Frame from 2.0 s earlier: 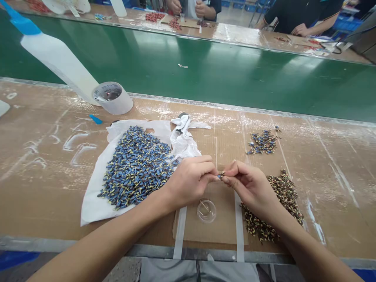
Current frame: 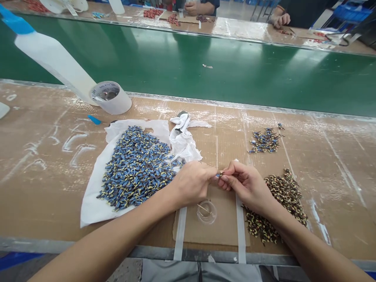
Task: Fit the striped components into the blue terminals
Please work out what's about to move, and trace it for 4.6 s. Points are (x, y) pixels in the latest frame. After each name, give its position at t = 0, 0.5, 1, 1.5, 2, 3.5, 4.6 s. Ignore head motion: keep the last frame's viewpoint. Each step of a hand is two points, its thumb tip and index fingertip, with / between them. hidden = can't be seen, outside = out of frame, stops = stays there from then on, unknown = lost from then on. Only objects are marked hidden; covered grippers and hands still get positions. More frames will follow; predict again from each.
blue terminal with striped component attached: (219, 175) (219, 176) (268, 139) hidden hidden hidden hidden
wooden toothpick: (203, 208) (203, 208) (203, 208) (203, 208) (203, 208) hidden (219, 198)
small blue terminal: hidden hidden hidden hidden (169, 142) hidden (215, 172)
left hand: (206, 182)/(210, 186) (206, 182)/(210, 186) (156, 157)/(152, 154) (152, 147)/(150, 154) (173, 144)/(168, 151) (206, 166)/(209, 172) (215, 176)/(219, 176)
right hand: (223, 176)/(227, 183) (223, 178)/(226, 185) (265, 140)/(269, 132) (258, 144)/(259, 138) (240, 160)/(234, 157) (198, 222)/(194, 217) (225, 190)/(225, 194)

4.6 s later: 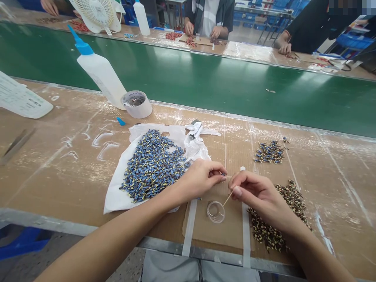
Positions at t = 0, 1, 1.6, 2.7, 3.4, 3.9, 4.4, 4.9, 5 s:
wooden toothpick: (228, 198) (231, 175) (230, 178) (216, 206) stops
left hand: (224, 178)/(228, 179) (227, 184)/(228, 186) (227, 184)/(227, 186) (225, 184)/(225, 185) (224, 182)/(227, 182) (224, 179)/(227, 180) (226, 177)/(232, 175) (226, 177)/(230, 177) (227, 177)/(230, 179)
right hand: (235, 189)/(234, 193) (238, 176)/(237, 176) (237, 180)/(236, 181) (265, 188)/(261, 188) (244, 175)/(242, 176) (241, 177)/(234, 171) (239, 175)/(234, 170) (236, 177)/(233, 174) (236, 176)/(235, 176)

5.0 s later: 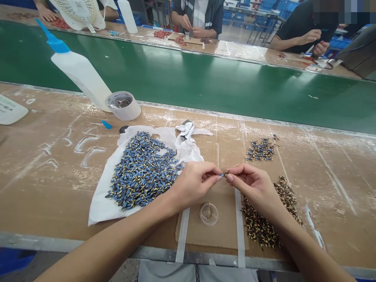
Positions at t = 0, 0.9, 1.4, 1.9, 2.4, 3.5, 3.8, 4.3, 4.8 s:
small blue terminal: (222, 175) (221, 180) (219, 183) (221, 175) (220, 177) (227, 170) (259, 153) hidden hidden
brown and yellow striped component: (226, 174) (224, 179) (222, 182) (225, 174) (224, 175) (231, 169) (262, 152) hidden hidden
left hand: (219, 178)/(223, 180) (214, 178)/(215, 185) (212, 184)/(214, 188) (218, 178)/(219, 181) (217, 178)/(214, 188) (206, 171)/(208, 178) (185, 191)/(190, 193) (185, 190)/(189, 198) (188, 194)/(194, 191)
right hand: (228, 177)/(228, 177) (227, 184)/(231, 189) (224, 185)/(229, 191) (228, 177)/(228, 180) (227, 178)/(226, 181) (234, 172)/(234, 176) (262, 152)/(261, 154) (273, 147)/(269, 146) (271, 149)/(268, 149)

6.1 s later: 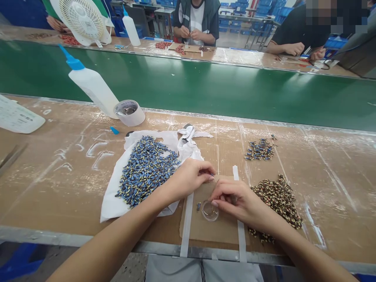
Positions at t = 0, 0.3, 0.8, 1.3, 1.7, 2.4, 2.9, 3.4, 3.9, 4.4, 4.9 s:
wooden toothpick: (210, 202) (212, 210) (226, 178) (224, 177) (224, 179) (223, 180) (220, 201) (207, 204) stops
small blue terminal: hidden hidden (220, 181) (219, 181) (220, 181) (221, 182) (220, 186) (219, 182) (220, 182) (220, 178) (219, 173)
brown and yellow striped component: hidden hidden hidden hidden hidden hidden hidden hidden (266, 180) (264, 166) (227, 168)
left hand: (212, 178)/(216, 179) (216, 180)/(219, 181) (223, 187)/(223, 187) (222, 187)/(222, 188) (223, 188)/(223, 188) (222, 189)/(221, 191) (219, 188)/(222, 190) (220, 186)/(219, 186) (219, 185)/(220, 186) (220, 181)/(220, 181) (219, 178)/(220, 180)
right hand: (214, 203)/(214, 208) (214, 207)/(214, 213) (236, 176)/(234, 174) (232, 177)/(231, 176) (231, 179)/(229, 180) (231, 182)/(228, 182) (230, 198)/(227, 198) (253, 181)/(249, 182) (267, 180)/(266, 182) (266, 168)/(263, 168) (231, 172)/(230, 172)

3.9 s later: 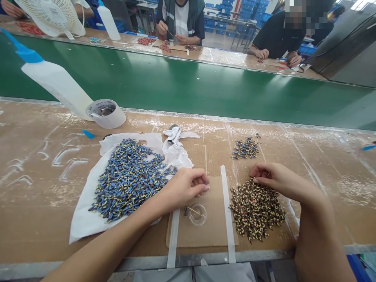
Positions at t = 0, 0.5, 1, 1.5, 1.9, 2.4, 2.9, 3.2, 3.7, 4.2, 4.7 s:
small blue terminal: (208, 186) (207, 181) (206, 177) (208, 178) (208, 178) (206, 179) (205, 185) (203, 188) (207, 180) (208, 180) (207, 185)
brown and yellow striped component: (253, 179) (249, 166) (214, 171) (211, 175) (211, 175) (210, 176) (208, 184) (206, 187) (211, 176) (211, 177) (210, 183)
left hand: (207, 188)/(208, 189) (208, 184)/(208, 185) (206, 181)/(208, 184) (206, 179)/(204, 184) (205, 178)/(207, 180) (203, 178)/(203, 185) (199, 184)/(198, 193) (198, 188)/(198, 195) (207, 183)/(207, 177) (202, 181)/(201, 190) (196, 185)/(201, 193)
right hand: (253, 179)/(253, 181) (252, 168)/(249, 168) (217, 175)/(218, 175) (214, 179)/(213, 179) (213, 180)/(213, 182) (212, 180)/(213, 184) (211, 186)/(214, 192) (212, 190)/(214, 196) (213, 181)/(216, 183) (213, 182)/(216, 185) (212, 185)/(217, 191)

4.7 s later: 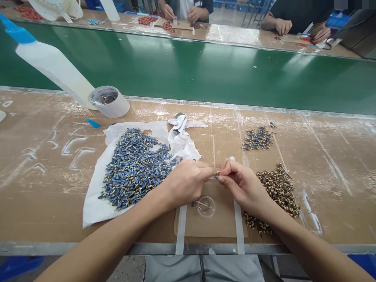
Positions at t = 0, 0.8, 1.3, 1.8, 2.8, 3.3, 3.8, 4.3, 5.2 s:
small blue terminal: (214, 176) (213, 174) (213, 171) (213, 174) (213, 170) (212, 174) (213, 173) (255, 140) hidden
brown and yellow striped component: (218, 174) (216, 173) (216, 170) (217, 170) (216, 168) (215, 171) (216, 171) (258, 137) hidden
left hand: (203, 176)/(208, 184) (206, 178)/(206, 186) (210, 174)/(208, 184) (208, 176)/(208, 183) (207, 172)/(204, 182) (208, 175)/(205, 184) (207, 177)/(207, 184) (167, 162)/(163, 162) (155, 146)/(160, 151)
right hand: (220, 177)/(225, 183) (218, 176)/(221, 180) (216, 172)/(218, 174) (216, 173)/(219, 179) (216, 171)/(217, 175) (216, 174)/(218, 181) (215, 174)/(217, 181) (260, 137)/(257, 140) (258, 141)/(255, 141)

